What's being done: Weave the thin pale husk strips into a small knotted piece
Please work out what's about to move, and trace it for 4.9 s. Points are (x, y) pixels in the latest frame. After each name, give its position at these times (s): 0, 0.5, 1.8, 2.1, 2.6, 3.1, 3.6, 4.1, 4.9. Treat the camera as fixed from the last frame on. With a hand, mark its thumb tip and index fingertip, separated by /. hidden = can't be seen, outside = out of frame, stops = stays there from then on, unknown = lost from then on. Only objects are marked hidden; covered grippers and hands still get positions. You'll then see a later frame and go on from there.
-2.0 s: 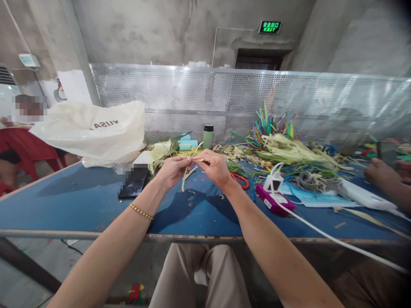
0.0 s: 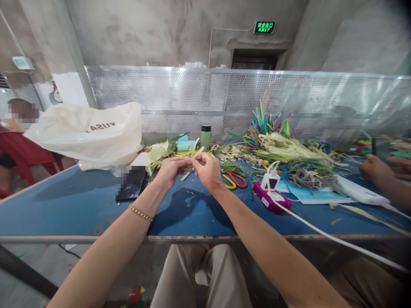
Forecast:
right hand: (190, 159)/(193, 163) (191, 161)/(194, 164) (192, 162)/(193, 165) (192, 169)/(193, 175) (191, 171)/(194, 173) (191, 167)/(198, 176) (192, 166)/(192, 169) (192, 172)/(197, 174) (193, 174)/(198, 175)

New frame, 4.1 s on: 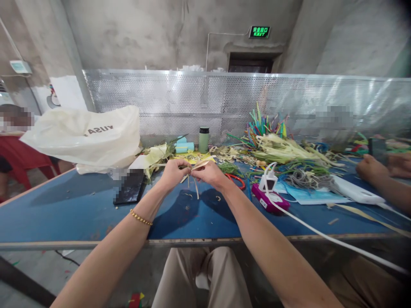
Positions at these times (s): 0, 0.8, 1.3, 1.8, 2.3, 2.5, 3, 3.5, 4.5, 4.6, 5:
thin pale husk strips: (192, 169) (192, 168) (190, 168) (190, 164) (185, 159) (183, 160) (177, 158) (177, 155) (185, 163) (185, 164) (191, 168)
left hand: (192, 169)/(192, 170) (190, 167)/(191, 166) (188, 166)/(190, 165) (188, 164)/(188, 163) (183, 161)/(183, 160) (183, 162)/(182, 161) (179, 159)/(178, 160) (180, 156)/(178, 156) (186, 165)/(186, 163) (188, 166)/(187, 164) (194, 175)/(195, 166)
right hand: (191, 174)/(195, 176) (192, 177)/(196, 177) (192, 174)/(193, 174) (190, 173)/(196, 172) (189, 169)/(194, 173) (193, 171)/(196, 172) (189, 167)/(189, 169) (191, 165)/(192, 167) (192, 170)/(188, 167) (190, 169)/(186, 166) (193, 163)/(194, 166)

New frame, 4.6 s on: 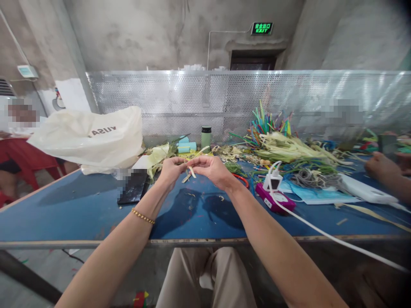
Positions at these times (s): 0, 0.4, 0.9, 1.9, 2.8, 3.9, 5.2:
thin pale husk strips: (187, 164) (194, 168) (195, 166) (193, 167) (191, 162) (194, 164) (196, 161)
left hand: (190, 166)/(189, 164) (197, 175)/(197, 166) (198, 171)/(197, 163) (190, 173)/(191, 163) (191, 168)/(188, 159) (194, 167)/(192, 159) (193, 167)/(192, 159)
right hand: (192, 169)/(188, 166) (196, 162)/(196, 165) (197, 162)/(197, 164) (199, 170)/(197, 170) (202, 156)/(203, 157) (193, 164)/(196, 166) (207, 157)/(206, 155)

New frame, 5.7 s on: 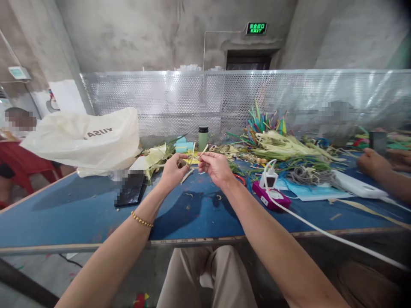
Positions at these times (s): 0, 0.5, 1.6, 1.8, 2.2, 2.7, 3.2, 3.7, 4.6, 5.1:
left hand: (190, 167)/(189, 159) (190, 167)/(189, 159) (190, 167)/(188, 158) (190, 167)/(188, 158) (190, 165)/(186, 158) (190, 165)/(185, 160) (193, 170)/(190, 166) (194, 170)/(192, 167) (189, 164)/(187, 158) (192, 163)/(189, 156)
right hand: (201, 155)/(200, 155) (204, 153)/(202, 154) (200, 154)/(200, 150) (200, 155)/(200, 150) (201, 152)/(202, 153) (197, 153)/(199, 156) (198, 156)/(196, 158) (194, 158)/(190, 161) (197, 158)/(197, 152) (194, 156)/(196, 161)

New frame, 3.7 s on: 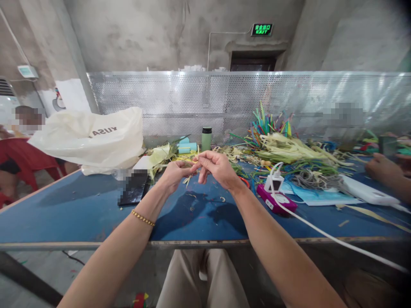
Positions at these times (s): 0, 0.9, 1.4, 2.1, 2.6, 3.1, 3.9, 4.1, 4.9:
left hand: (198, 171)/(196, 168) (193, 165)/(191, 159) (196, 164)/(193, 157) (199, 165)/(196, 158) (199, 164)/(196, 157) (198, 165)/(195, 158) (196, 166)/(193, 163) stops
right hand: (199, 159)/(195, 162) (202, 160)/(202, 153) (199, 157)/(200, 162) (198, 163)/(201, 163) (203, 159)/(205, 158) (211, 154)/(209, 156) (200, 157)/(202, 161) (198, 162)/(198, 165) (201, 166)/(200, 170)

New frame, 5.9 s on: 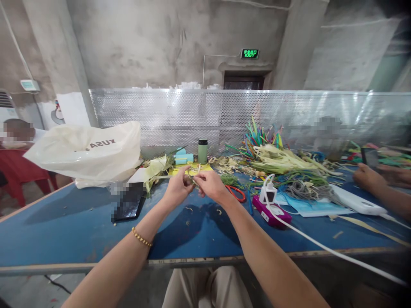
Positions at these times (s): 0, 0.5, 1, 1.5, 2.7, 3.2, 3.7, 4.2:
left hand: (195, 186)/(193, 168) (198, 190)/(198, 176) (198, 188)/(197, 185) (197, 185)/(195, 181) (189, 174)/(188, 179) (190, 174)/(189, 176) (191, 175)/(189, 176) (196, 183)/(195, 182)
right hand: (194, 179)/(195, 185) (196, 172)/(196, 176) (202, 164)/(201, 165) (198, 171)/(201, 177) (186, 179)/(190, 179) (192, 171)/(195, 178) (193, 172)/(195, 176) (193, 180)/(198, 183)

